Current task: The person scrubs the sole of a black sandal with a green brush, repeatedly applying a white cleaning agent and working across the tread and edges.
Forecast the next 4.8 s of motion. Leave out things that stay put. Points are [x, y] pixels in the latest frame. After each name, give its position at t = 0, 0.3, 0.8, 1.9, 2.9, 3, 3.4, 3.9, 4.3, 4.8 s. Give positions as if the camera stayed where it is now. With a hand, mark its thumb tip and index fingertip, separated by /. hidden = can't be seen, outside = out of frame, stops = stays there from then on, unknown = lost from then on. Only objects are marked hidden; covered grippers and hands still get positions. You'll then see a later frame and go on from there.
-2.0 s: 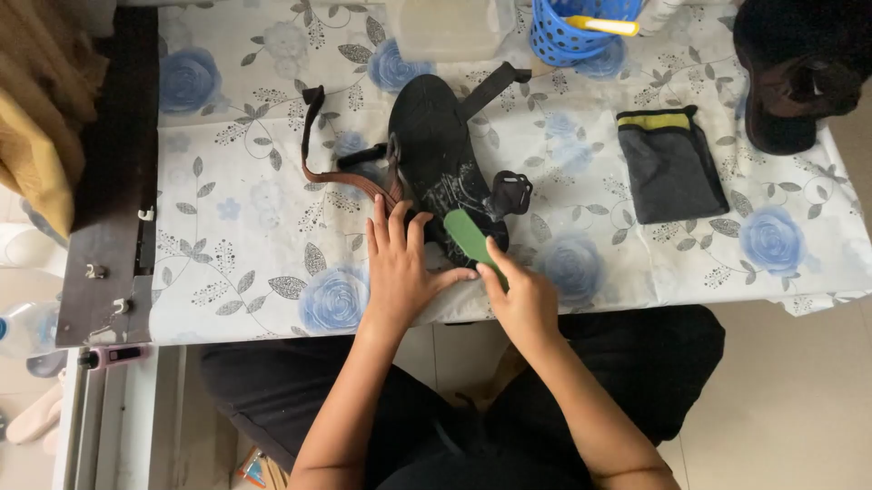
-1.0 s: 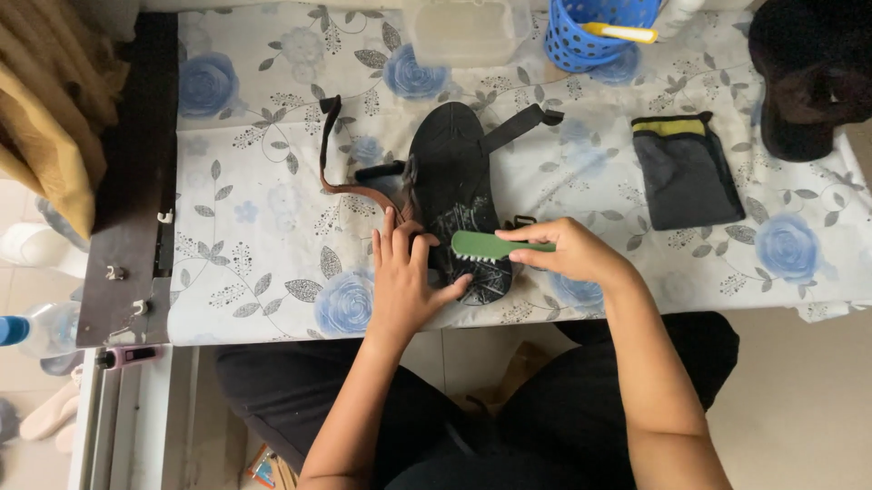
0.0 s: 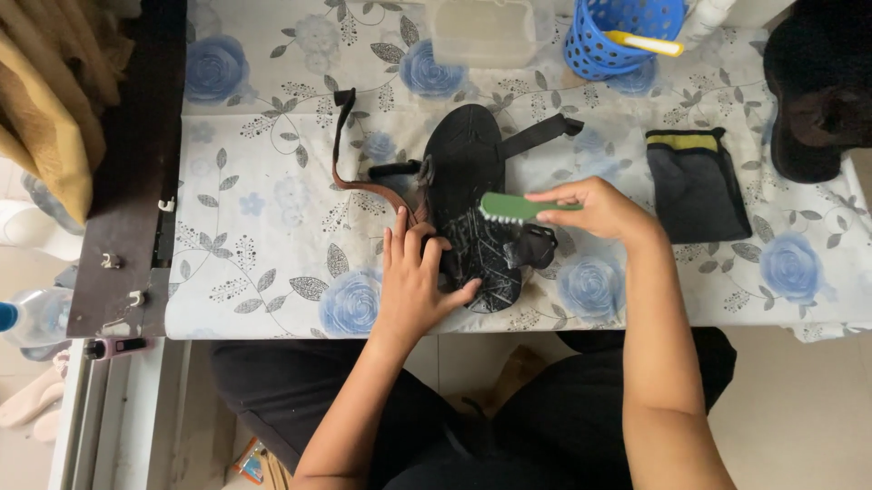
green scrub brush: [523, 208] [522, 218] [525, 217] [531, 240] [540, 236] [532, 228] [504, 215] [480, 215] [476, 217] [483, 272]
right hand: [540, 219]/[529, 199] [540, 232]/[524, 215] [547, 232]/[532, 215] [553, 247]/[536, 232] [558, 245]/[544, 225] [552, 236]/[539, 219] [519, 227]/[507, 205] [493, 227]/[483, 207] [493, 230]/[483, 213] [491, 306]/[494, 272]

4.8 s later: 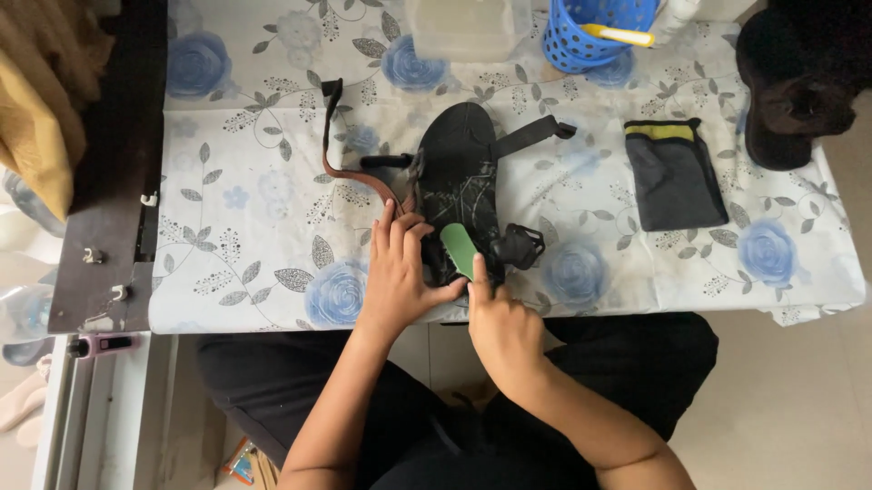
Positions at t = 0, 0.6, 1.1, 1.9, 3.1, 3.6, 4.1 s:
green scrub brush: [466, 259] [468, 259] [469, 268] [442, 212] [444, 196] [452, 214] [467, 248]
left hand: [468, 282]/[430, 231] [466, 285]/[425, 224] [468, 286]/[427, 222] [464, 321]/[427, 230] [470, 314]/[421, 220] [468, 317]/[409, 210] [468, 317]/[409, 208]
right hand: [474, 292]/[477, 258] [477, 289]/[475, 259] [482, 306]/[476, 268] [445, 235]/[445, 211] [443, 215]/[447, 203] [452, 237]/[457, 220] [468, 272]/[471, 254]

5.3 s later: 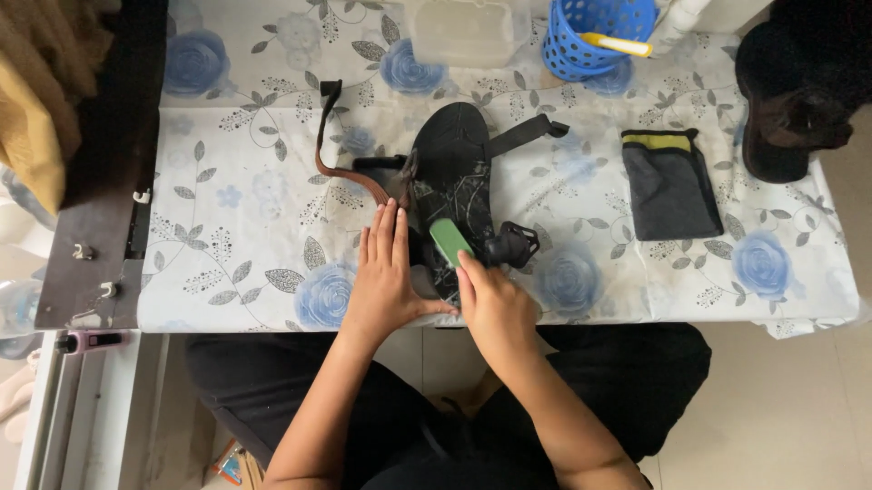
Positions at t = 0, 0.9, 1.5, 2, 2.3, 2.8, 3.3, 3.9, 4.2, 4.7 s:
green scrub brush: [456, 250] [439, 212] [436, 210] [439, 203] [465, 275] [457, 238] [449, 198] [440, 194] [464, 267] [452, 225]
right hand: [460, 273]/[461, 255] [442, 234]/[446, 219] [438, 236]/[441, 218] [438, 223]/[442, 207] [468, 302]/[466, 282] [459, 263]/[461, 244] [448, 216]/[456, 203] [438, 213]/[444, 198] [465, 296]/[468, 275] [451, 251]/[457, 230]

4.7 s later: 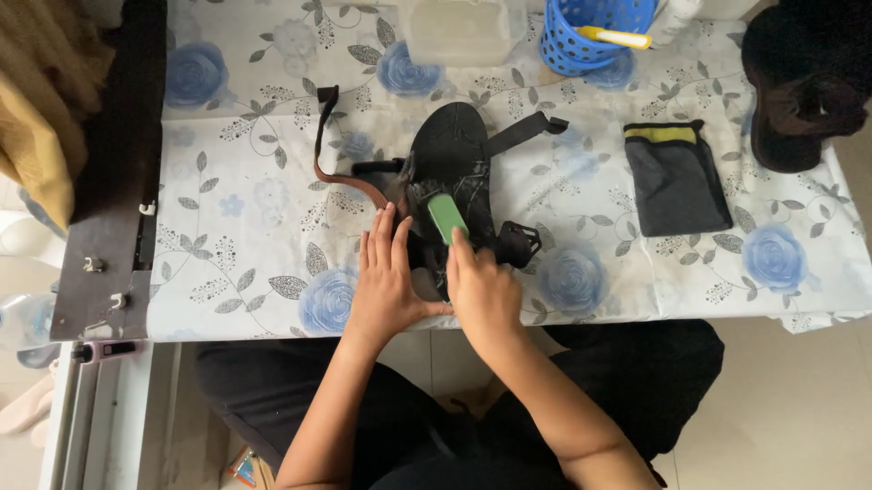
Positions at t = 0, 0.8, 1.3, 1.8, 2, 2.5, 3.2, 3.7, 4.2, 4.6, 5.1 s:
green scrub brush: [451, 226] [468, 289] [455, 226] [451, 193] [464, 245] [460, 190] [461, 193] [472, 215] [486, 268] [470, 191] [463, 189]
left hand: [458, 320]/[409, 220] [461, 320]/[410, 218] [457, 318]/[409, 219] [461, 320]/[409, 219] [461, 319]/[409, 220] [472, 306]/[415, 214] stops
right hand: [451, 253]/[456, 232] [471, 321]/[473, 297] [457, 253]/[461, 233] [451, 212]/[457, 197] [465, 279]/[471, 252] [460, 209]/[467, 192] [463, 214]/[469, 197] [477, 233]/[476, 219] [486, 298]/[487, 275] [468, 213]/[475, 196] [461, 209]/[468, 191]

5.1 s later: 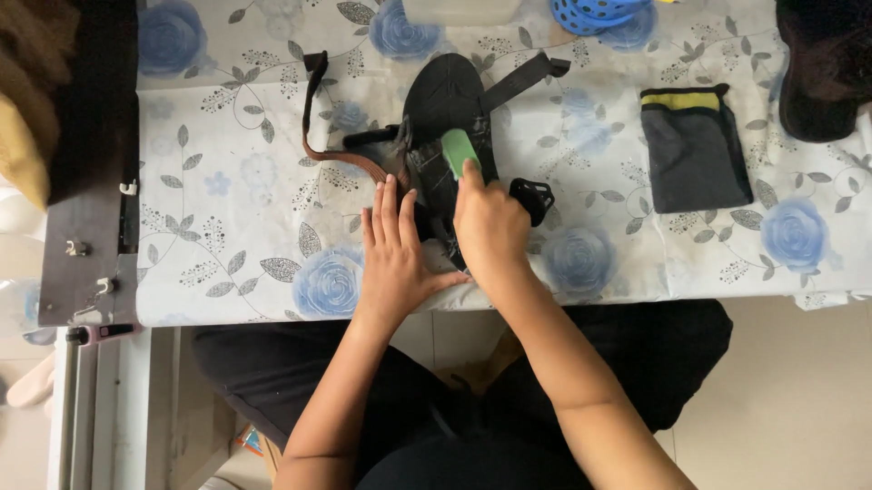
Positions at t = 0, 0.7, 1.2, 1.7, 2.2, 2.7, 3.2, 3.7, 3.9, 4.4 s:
green scrub brush: [463, 162] [471, 161] [496, 205] [493, 241] [478, 194] [465, 166] [478, 226] [482, 249] [471, 225] [474, 252]
right hand: [461, 184]/[469, 164] [468, 183]/[476, 166] [493, 232]/[502, 212] [493, 275]/[499, 249] [477, 222]/[484, 199] [463, 187]/[471, 169] [477, 255]/[483, 231] [483, 282]/[487, 258] [473, 254]/[476, 230] [478, 284]/[476, 256]

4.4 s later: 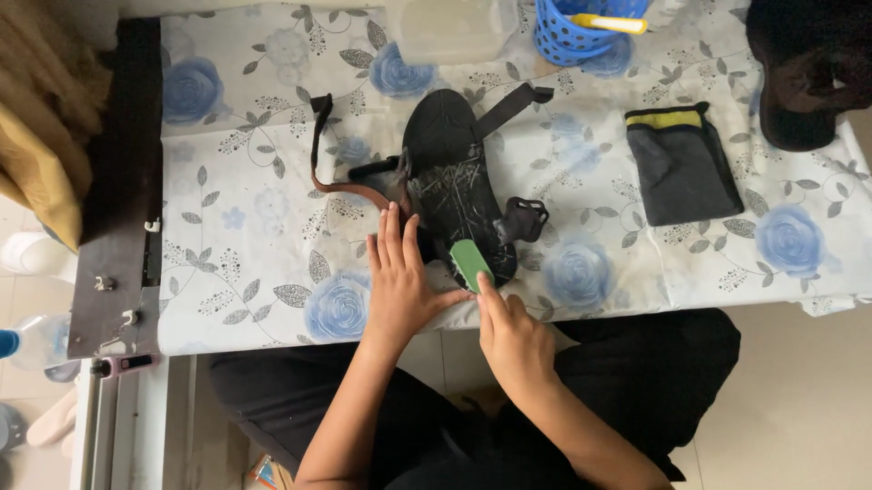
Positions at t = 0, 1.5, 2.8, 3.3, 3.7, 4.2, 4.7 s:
green scrub brush: [476, 272] [467, 268] [475, 271] [447, 215] [451, 219] [484, 282] [466, 219]
right hand: [481, 303]/[477, 276] [470, 297]/[468, 273] [483, 299]/[482, 276] [452, 241]/[452, 218] [454, 245]/[455, 224] [490, 314]/[491, 287] [468, 247]/[470, 225]

